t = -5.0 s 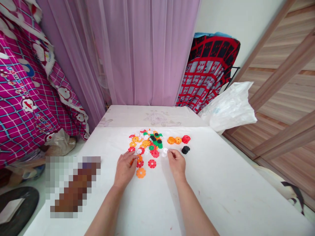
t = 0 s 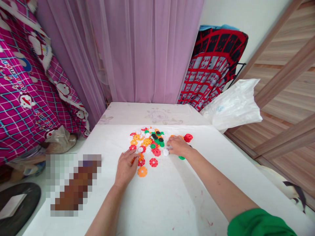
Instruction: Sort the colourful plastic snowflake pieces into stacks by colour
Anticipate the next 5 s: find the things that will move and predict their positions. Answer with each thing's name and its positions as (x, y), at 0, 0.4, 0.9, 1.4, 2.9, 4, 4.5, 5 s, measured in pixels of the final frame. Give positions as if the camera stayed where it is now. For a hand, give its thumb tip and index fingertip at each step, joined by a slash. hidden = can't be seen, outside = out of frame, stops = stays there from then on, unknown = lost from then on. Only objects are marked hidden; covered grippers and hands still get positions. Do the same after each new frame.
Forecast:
white snowflake piece: (168, 147) (169, 145) (165, 151) (166, 152) (168, 150) (169, 154) (171, 155) (167, 151)
right hand: (169, 151)/(168, 148) (170, 150)/(167, 145) (167, 155)/(161, 150) (168, 155)/(164, 153) (167, 151)/(167, 145) (172, 160)/(172, 154) (170, 158)/(171, 153) (166, 152)/(168, 152)

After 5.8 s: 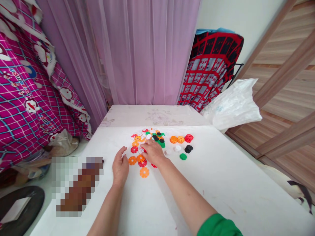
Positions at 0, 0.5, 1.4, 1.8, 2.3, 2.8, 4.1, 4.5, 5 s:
white snowflake piece: (141, 150) (141, 150) (168, 152) stops
red snowflake piece: (154, 165) (154, 165) (154, 165) (154, 165) (155, 164) (155, 165) (193, 144) stops
right hand: (143, 152)/(141, 148) (142, 153)/(142, 149) (169, 153)/(169, 151) (167, 156)/(165, 156) (155, 167)/(156, 162) (155, 168)/(156, 162) (192, 147)/(194, 145) (193, 148)/(192, 145) (194, 142)/(194, 140)

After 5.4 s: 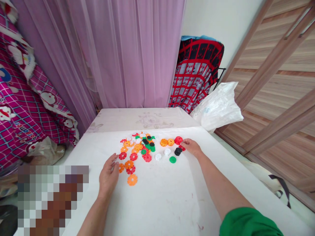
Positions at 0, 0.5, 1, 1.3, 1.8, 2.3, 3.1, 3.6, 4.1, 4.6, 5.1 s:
red snowflake piece: (148, 158) (148, 158) (147, 159) (146, 159) (189, 146) (183, 147) (182, 148) (182, 148) (182, 148) hidden hidden
red snowflake piece: (131, 170) (131, 170) (131, 170) (131, 170) (131, 170) (131, 170) (131, 170) (133, 168) (164, 167) (184, 146) (183, 148)
right hand: (181, 144)/(182, 144) (188, 142)/(186, 142) (146, 161)/(149, 159) (146, 161)/(147, 158) (187, 145)/(194, 142) (181, 148)/(186, 141) (173, 158)/(172, 157) (133, 170)/(135, 162) (166, 169)/(168, 157) (182, 147)/(186, 141) (190, 146)/(190, 145)

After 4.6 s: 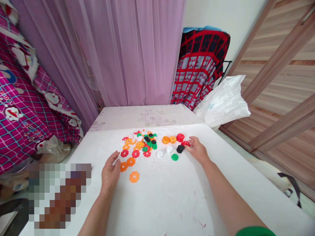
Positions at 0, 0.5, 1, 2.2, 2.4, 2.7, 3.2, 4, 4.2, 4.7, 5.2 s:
red snowflake piece: (149, 149) (149, 149) (149, 150) (191, 136) (187, 142) (185, 143) (184, 145) (184, 145) hidden hidden hidden
red snowflake piece: (147, 154) (147, 154) (147, 154) (147, 154) (147, 154) (147, 154) (147, 154) (151, 150) (182, 139) (186, 142) hidden
right hand: (184, 145)/(188, 139) (192, 144)/(193, 142) (147, 154)/(148, 149) (188, 138)/(194, 129) (186, 144)/(188, 133) (184, 145)/(186, 135) (161, 148)/(161, 148) (152, 152)/(154, 144) (179, 141)/(183, 135) (185, 144)/(187, 138) (179, 147)/(177, 148)

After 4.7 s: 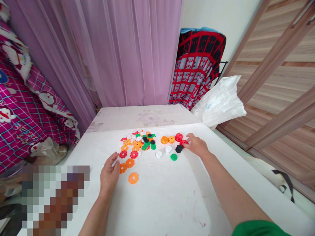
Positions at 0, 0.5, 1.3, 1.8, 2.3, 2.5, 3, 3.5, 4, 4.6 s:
orange snowflake piece: (133, 178) (133, 178) (146, 161) (172, 137) (171, 138) stops
orange snowflake piece: (130, 163) (130, 163) (130, 163) (130, 163) (130, 163) (130, 163) (131, 163) (138, 156) (142, 156) (145, 160)
right hand: (184, 144)/(186, 138) (178, 147)/(176, 148) (148, 164)/(148, 156) (173, 139)/(174, 132) (174, 138)/(174, 134) (173, 139)/(170, 138) (132, 167)/(129, 164) (140, 160)/(138, 153) (141, 158)/(144, 154) (143, 165)/(146, 160)

